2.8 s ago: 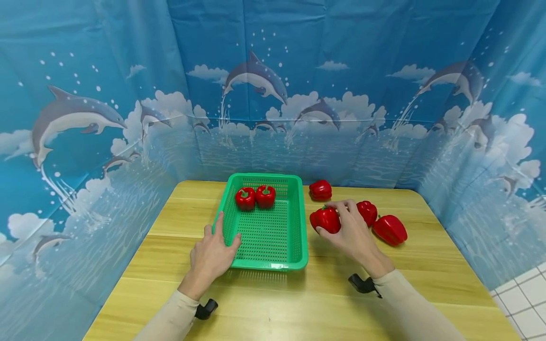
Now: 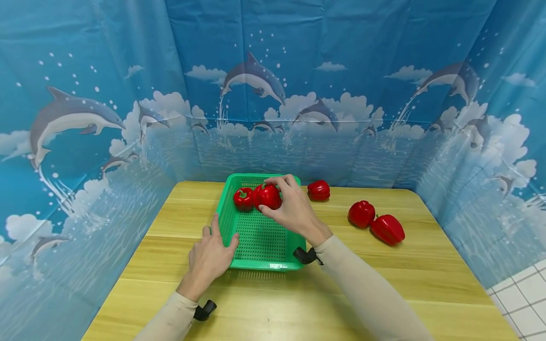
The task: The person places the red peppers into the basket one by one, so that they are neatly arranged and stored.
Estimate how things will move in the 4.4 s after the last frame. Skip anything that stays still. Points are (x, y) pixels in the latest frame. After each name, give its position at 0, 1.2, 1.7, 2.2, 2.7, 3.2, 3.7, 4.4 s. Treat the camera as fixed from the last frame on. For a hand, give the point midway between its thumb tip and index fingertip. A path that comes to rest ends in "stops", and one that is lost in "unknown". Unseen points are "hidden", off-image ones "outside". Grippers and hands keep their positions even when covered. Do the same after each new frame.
red bell pepper: (267, 197) (251, 200) (245, 202) (243, 206) (242, 212) stops
right hand: (271, 195) (256, 197) (253, 201) (252, 205) (251, 212) (251, 216) (250, 214) (255, 207)

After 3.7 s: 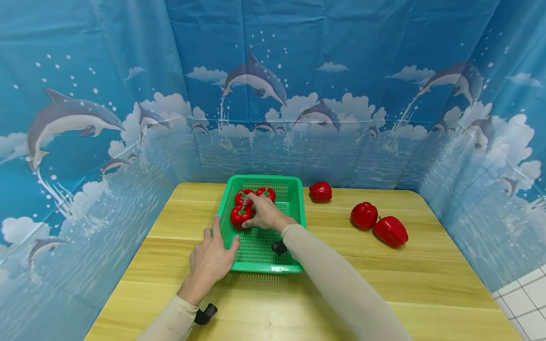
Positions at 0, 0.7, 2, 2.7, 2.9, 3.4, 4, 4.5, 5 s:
right hand: (251, 216) (256, 208) (272, 199) (291, 205) (295, 207) (303, 208) (319, 210) (331, 210) (346, 211)

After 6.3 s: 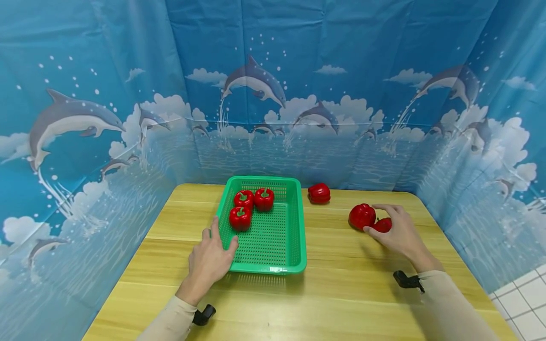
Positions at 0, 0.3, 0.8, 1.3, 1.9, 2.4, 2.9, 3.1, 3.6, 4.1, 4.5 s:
red bell pepper: (386, 228) (386, 228) (388, 229) (389, 231) (390, 226) (388, 220) (380, 218) (375, 218) (363, 216) (346, 214) (338, 213)
right hand: (376, 217) (381, 221) (385, 225) (390, 225) (393, 219) (387, 213) (380, 212) (376, 212) (367, 211) (352, 210) (344, 209)

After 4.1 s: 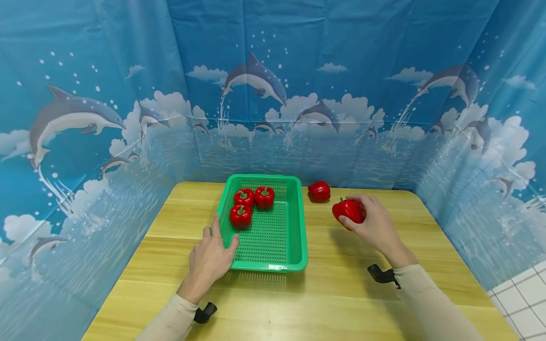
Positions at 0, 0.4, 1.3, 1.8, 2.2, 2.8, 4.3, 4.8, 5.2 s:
red bell pepper: (348, 212) (339, 211) (317, 205) (300, 201) (289, 199) (273, 198) (262, 207) (263, 210) (265, 212)
right hand: (353, 208) (344, 207) (325, 201) (309, 198) (297, 197) (282, 194) (269, 204) stops

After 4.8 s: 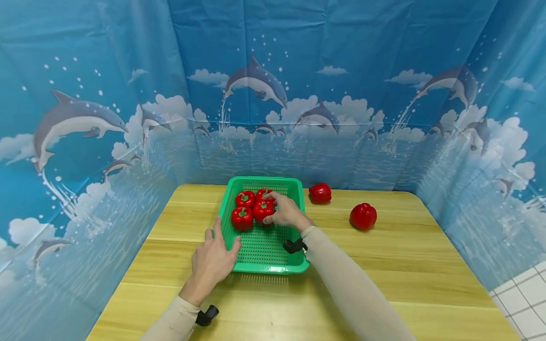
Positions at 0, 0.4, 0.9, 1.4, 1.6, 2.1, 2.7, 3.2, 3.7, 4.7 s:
right hand: (271, 209) (271, 210) (272, 210) (273, 210) (273, 209) (275, 206) (277, 205) (282, 205) (290, 204) (338, 202)

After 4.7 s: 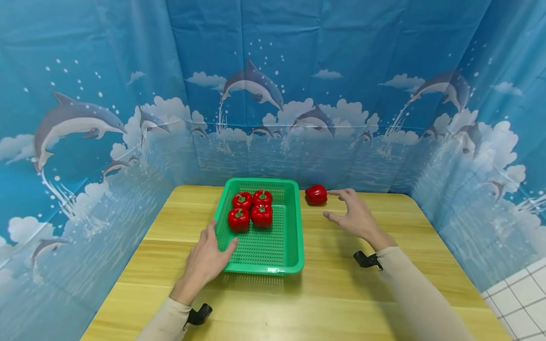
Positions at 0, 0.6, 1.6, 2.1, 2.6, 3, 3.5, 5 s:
red bell pepper: (358, 218) (358, 218) (358, 217) (357, 217) (356, 216) (354, 216) (351, 214) (342, 214)
right hand: (333, 203) (358, 208) (361, 213) (360, 213) (360, 213) (358, 213) (355, 211) (348, 212)

